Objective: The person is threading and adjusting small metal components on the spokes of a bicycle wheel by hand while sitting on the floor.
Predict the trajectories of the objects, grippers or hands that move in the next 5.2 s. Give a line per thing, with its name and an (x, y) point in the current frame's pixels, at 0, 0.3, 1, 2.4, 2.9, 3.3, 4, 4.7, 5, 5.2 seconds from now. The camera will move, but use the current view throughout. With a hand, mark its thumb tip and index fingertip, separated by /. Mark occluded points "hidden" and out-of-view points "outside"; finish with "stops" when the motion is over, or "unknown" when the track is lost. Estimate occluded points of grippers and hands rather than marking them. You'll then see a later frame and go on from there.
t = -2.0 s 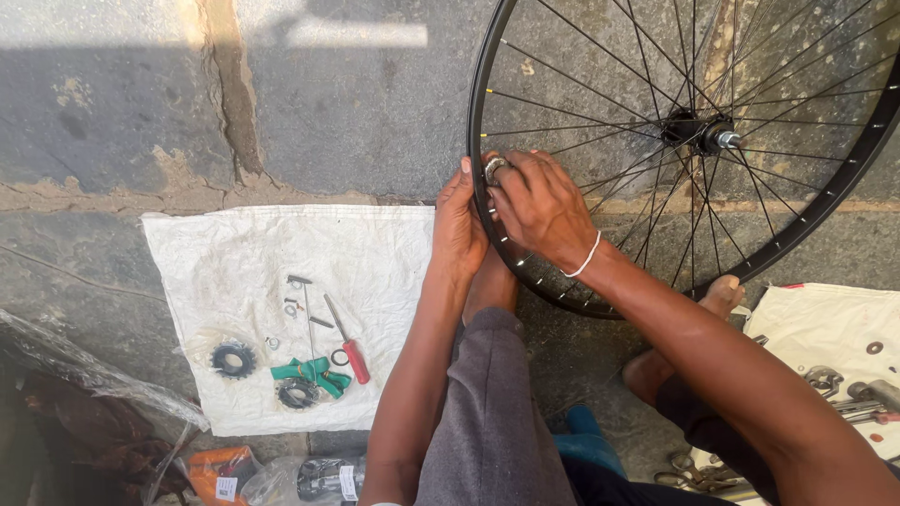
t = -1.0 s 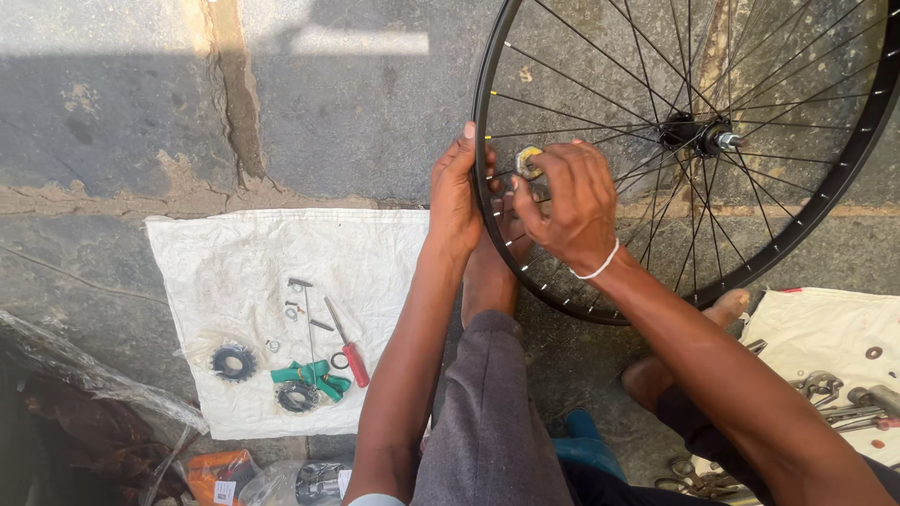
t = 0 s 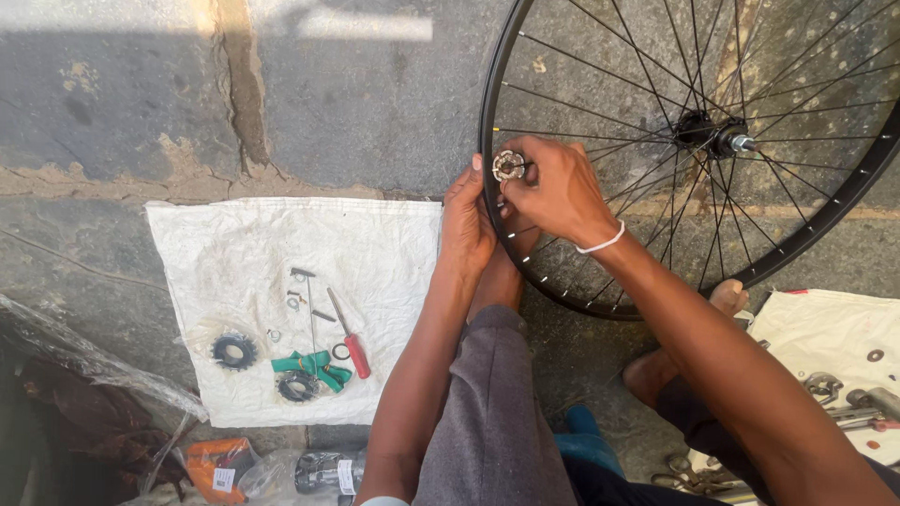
left hand: (473, 159)/(495, 166) (474, 159)/(501, 157) (470, 162)/(498, 161) (453, 149)/(491, 156) (470, 163)/(492, 168) stops
right hand: (510, 182)/(511, 155) (512, 190)/(510, 165) (510, 189)/(510, 162) (502, 193)/(509, 168) (515, 187)/(515, 152) (510, 189)/(511, 167) (506, 203)/(507, 172) (517, 191)/(514, 163) (506, 192)/(505, 173) (510, 202)/(511, 174)

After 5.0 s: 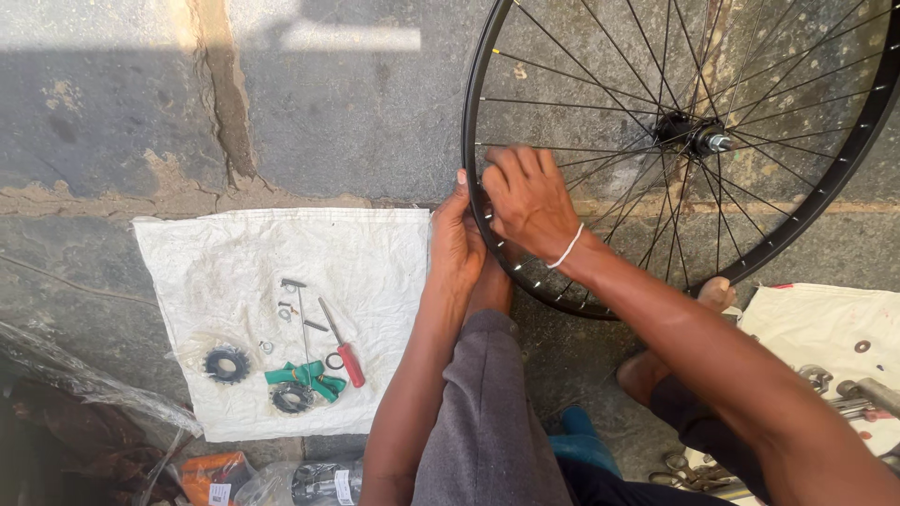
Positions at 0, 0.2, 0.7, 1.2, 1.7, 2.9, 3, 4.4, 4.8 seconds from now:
round metal spoke wrench: (492, 178) (491, 178) (490, 184) (489, 178) (512, 172) (495, 183) (511, 178) (494, 183) (495, 174)
left hand: (459, 175)/(477, 178) (459, 174)/(480, 180) (461, 176)/(478, 178) (458, 172)/(476, 177) (462, 174)/(485, 173) (458, 169)/(483, 165) (453, 156)/(469, 161) (463, 169)/(492, 170) (460, 168)/(483, 173)
right hand: (493, 196)/(490, 178) (497, 206)/(496, 179) (500, 188)/(496, 173) (499, 194)/(496, 168) (518, 180)/(521, 162) (495, 196)/(502, 176) (507, 196)/(515, 176) (507, 186)/(506, 168) (503, 189)/(502, 165)

